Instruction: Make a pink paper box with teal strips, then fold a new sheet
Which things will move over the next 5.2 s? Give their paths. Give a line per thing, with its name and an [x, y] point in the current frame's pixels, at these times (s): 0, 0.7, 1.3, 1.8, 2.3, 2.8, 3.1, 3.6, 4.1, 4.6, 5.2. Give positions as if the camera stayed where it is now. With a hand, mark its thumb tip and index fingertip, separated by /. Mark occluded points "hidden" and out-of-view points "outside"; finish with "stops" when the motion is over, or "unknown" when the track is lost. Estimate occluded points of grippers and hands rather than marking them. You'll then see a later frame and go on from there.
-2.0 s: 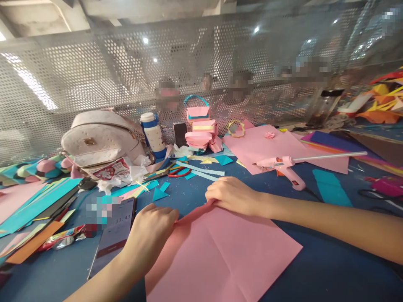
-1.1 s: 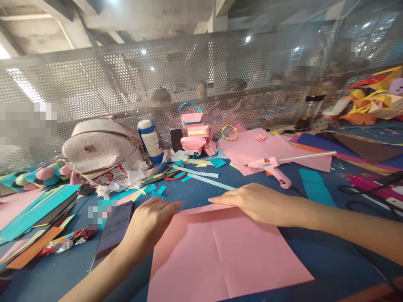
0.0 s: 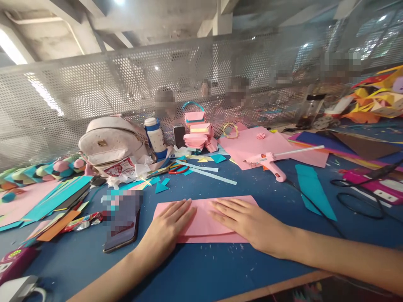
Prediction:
left hand: [179, 221]/[197, 207] [186, 243]/[202, 221] [184, 238]/[202, 220] [183, 238]/[202, 220] [184, 236]/[201, 219] [183, 237]/[202, 219] [191, 247]/[206, 220] [190, 246]/[206, 219] [192, 247]/[206, 219] stops
right hand: [241, 226]/[208, 214] [227, 251]/[206, 232] [230, 263]/[206, 236] [231, 268]/[207, 239] [230, 267]/[206, 238] [230, 267]/[206, 239] [231, 266]/[206, 239] [230, 263]/[206, 238] stops

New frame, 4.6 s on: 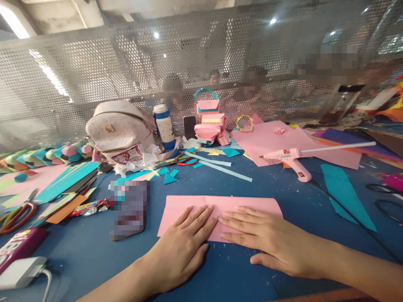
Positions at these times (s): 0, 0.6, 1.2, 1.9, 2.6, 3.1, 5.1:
left hand: [205, 246]/[222, 218] [204, 248]/[224, 220] [208, 262]/[227, 232] [211, 270]/[228, 239] [210, 272]/[224, 238] [210, 273]/[223, 237] [211, 262]/[229, 243]
right hand: [250, 266]/[222, 235] [251, 267]/[223, 237] [243, 245]/[228, 237] [218, 213]/[206, 199] [198, 210]/[187, 199] [172, 207]/[164, 197] [264, 198]/[268, 200]

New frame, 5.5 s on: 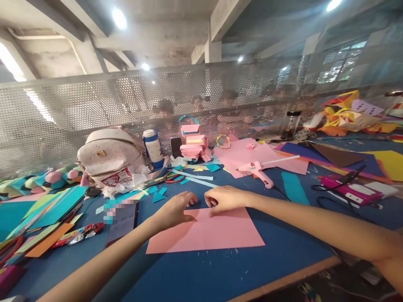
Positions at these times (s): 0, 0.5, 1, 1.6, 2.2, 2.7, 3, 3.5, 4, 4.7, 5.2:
pink paper sheet with creases: [203, 229] [203, 229] [200, 215] [192, 216] [210, 231] [203, 206] [191, 211] [182, 198] [186, 200] [197, 201] [197, 197]
left hand: [194, 218]/[198, 204] [197, 220]/[197, 209] [192, 192]/[190, 198] [160, 198]/[155, 205] [166, 196]/[161, 200] [153, 188]/[170, 181] [178, 204]/[194, 192] [176, 188]/[183, 182] [182, 190]/[189, 186] [177, 203]/[180, 200] [174, 201]/[179, 199]
right hand: [210, 215]/[212, 207] [208, 218]/[209, 208] [198, 196]/[202, 198] [227, 194]/[236, 199] [220, 213]/[237, 216] [202, 183]/[203, 192] [192, 182]/[187, 190] [180, 198]/[181, 182] [188, 193]/[180, 183] [214, 183]/[211, 184] [217, 184]/[220, 185]

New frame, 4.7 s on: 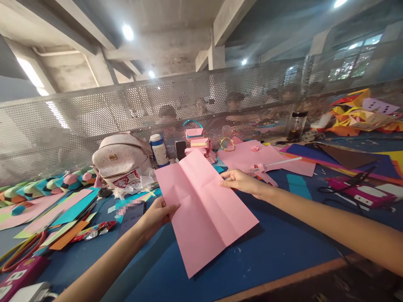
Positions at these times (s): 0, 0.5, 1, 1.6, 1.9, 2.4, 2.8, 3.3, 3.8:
pink paper sheet with creases: [201, 201] [201, 198] [197, 200] [202, 228] [207, 226] [204, 224] [206, 221] [200, 226] [206, 233]
left hand: [182, 203]/[185, 201] [180, 201]/[184, 200] [176, 195]/[179, 195] [176, 201]/[174, 207] [183, 193]/[183, 197] [187, 198]/[183, 170] [188, 197]/[175, 209] [181, 221]/[183, 207] [181, 212]/[184, 207]
right hand: [217, 185]/[215, 185] [219, 185]/[223, 187] [220, 195]/[217, 192] [227, 190]/[226, 200] [199, 203]/[207, 199] [197, 189]/[201, 198] unknown

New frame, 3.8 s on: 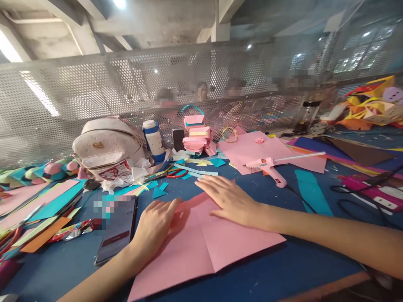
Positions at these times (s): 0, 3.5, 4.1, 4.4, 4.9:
pink paper sheet with creases: [205, 237] [196, 230] [210, 233] [213, 233] [214, 234]
left hand: [177, 211]/[180, 205] [183, 244]/[181, 222] [197, 252]/[200, 226] [209, 255]/[204, 220] [203, 250]/[205, 225]
right hand: [211, 207]/[197, 184] [214, 230]/[195, 216] [221, 215]/[212, 215] [236, 212]/[225, 211] [237, 217]/[226, 209]

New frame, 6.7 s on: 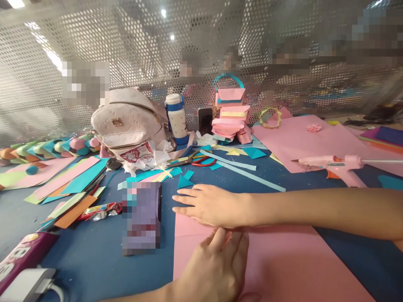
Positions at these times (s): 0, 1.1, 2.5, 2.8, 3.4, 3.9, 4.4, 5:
pink paper sheet with creases: [258, 264] [264, 259] [258, 255] [239, 240] [246, 252] [252, 248] [254, 245] [244, 235]
left hand: [262, 299]/[248, 239] [255, 294]/[249, 235] [225, 222]/[225, 219] [224, 216]/[214, 211] [218, 229]/[240, 205] [231, 261]/[250, 227] [235, 267]/[264, 246] [239, 276]/[239, 272]
right hand: [192, 217]/[175, 210] [302, 216]/[270, 203] [278, 208]/[265, 205] [284, 257]/[258, 226] [305, 275]/[297, 275] [330, 249]/[321, 262] [305, 239]/[310, 242] [280, 214]/[288, 218]

